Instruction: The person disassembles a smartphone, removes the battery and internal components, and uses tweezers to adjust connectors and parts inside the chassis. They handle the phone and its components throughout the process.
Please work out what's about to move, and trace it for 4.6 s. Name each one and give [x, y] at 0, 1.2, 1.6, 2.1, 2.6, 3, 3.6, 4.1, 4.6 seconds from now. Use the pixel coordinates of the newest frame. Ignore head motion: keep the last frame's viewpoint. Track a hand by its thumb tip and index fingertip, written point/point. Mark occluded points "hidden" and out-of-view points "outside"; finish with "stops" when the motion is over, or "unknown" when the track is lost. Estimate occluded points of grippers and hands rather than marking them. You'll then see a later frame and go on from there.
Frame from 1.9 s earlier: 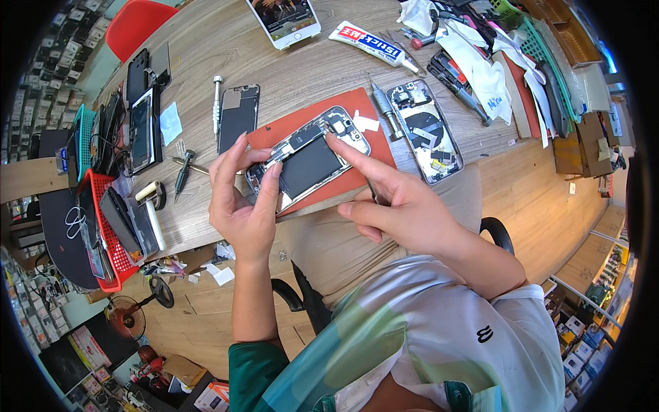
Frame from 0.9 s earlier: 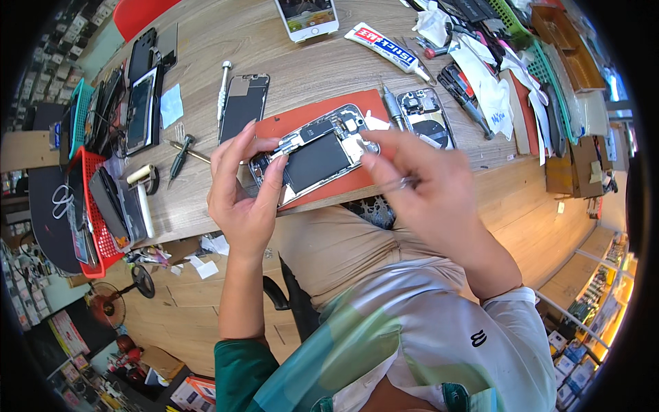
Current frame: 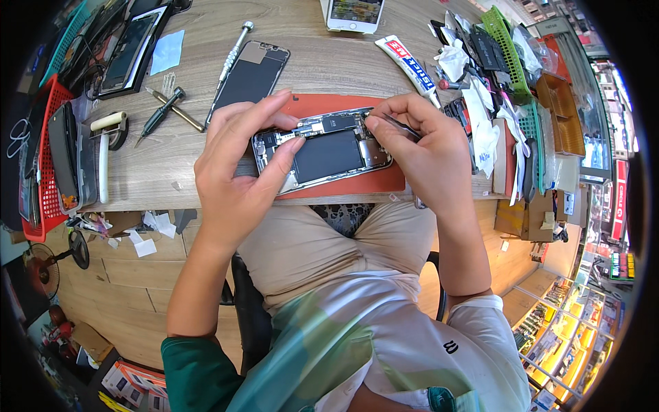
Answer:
metal tweezers: [399, 125] [383, 137] [369, 141] [389, 129] [391, 117] [393, 116] [480, 164] [469, 181] [452, 163]
left hand: [289, 145]/[284, 90] [287, 145]/[285, 92] [286, 146]/[285, 93] [290, 147]/[289, 98] [287, 146]/[286, 94] [290, 146]/[286, 90] [282, 140]/[275, 79] [287, 135]/[298, 107] [290, 135]/[298, 111]
right hand: [372, 124]/[379, 117] [364, 130]/[374, 124] [356, 128]/[369, 123] [368, 130]/[388, 116] [366, 118]/[378, 114] [367, 115]/[381, 115] [465, 140]/[467, 140] [459, 153]/[467, 149] [432, 148]/[445, 131]

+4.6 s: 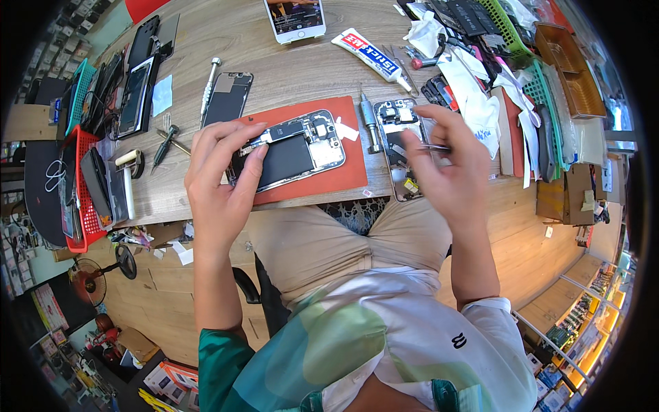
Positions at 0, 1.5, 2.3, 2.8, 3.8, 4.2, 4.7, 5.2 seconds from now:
phone logic board: [278, 132] [286, 129] [284, 128] [286, 130] [224, 121] [203, 140] [174, 142] [166, 138]
metal tweezers: [432, 147] [338, 102] [330, 104] [329, 91] [445, 116] [474, 145] [489, 139] [494, 137]
left hand: [258, 149]/[257, 128] [301, 147]/[266, 88] [298, 145]/[274, 98] [286, 139]/[276, 126] [229, 127]/[219, 117] [203, 148]/[191, 135] [169, 152]/[163, 138] [159, 156]/[151, 137]
right hand: [406, 135]/[418, 113] [326, 127]/[333, 99] [316, 126]/[331, 98] [321, 120]/[329, 102] [406, 113]/[416, 108] [461, 142]/[466, 124] [477, 143]/[481, 119] [482, 143]/[487, 117]

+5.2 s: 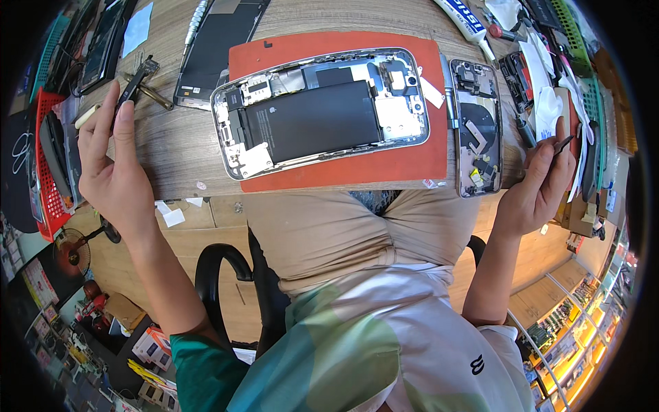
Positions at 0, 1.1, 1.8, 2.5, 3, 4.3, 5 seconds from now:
phone logic board: [134, 84] [162, 80] [162, 82] [167, 78] [173, 78] [165, 76] [156, 83]
metal tweezers: [562, 145] [408, 376] [412, 362] [425, 374] [517, 364] [533, 278] [541, 183]
left hand: [123, 111]/[114, 85] [151, 108]/[137, 79] [153, 109]/[138, 79] [159, 107]/[143, 78] [166, 105]/[150, 75] [156, 100]/[146, 81] [289, 185]/[239, 78]
right hand: [550, 146]/[557, 120] [423, 394]/outside [422, 376]/[396, 404] [436, 389]/outside [506, 384]/outside [520, 304]/[472, 315] [547, 207]/[526, 153]

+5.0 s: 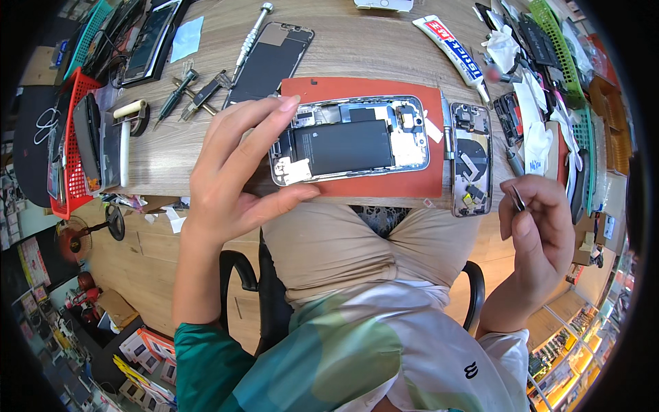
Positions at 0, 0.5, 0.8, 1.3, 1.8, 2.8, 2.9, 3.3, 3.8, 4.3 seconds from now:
metal tweezers: [518, 200] [505, 109] [453, 81] [437, 88] [440, 88] [443, 95] stops
left hand: [315, 196]/[289, 104] [318, 209]/[278, 106] [318, 219]/[279, 111] [308, 231]/[269, 123] [308, 228]/[270, 120] [307, 228]/[269, 122] stops
right hand: [521, 216]/[507, 177] [491, 119]/[483, 93] [446, 87]/[454, 78] [419, 102]/[439, 86] [428, 101]/[444, 85] [428, 106]/[441, 88] [427, 107]/[440, 91] [427, 107]/[436, 88] [426, 108]/[438, 89] [436, 112]/[445, 93]

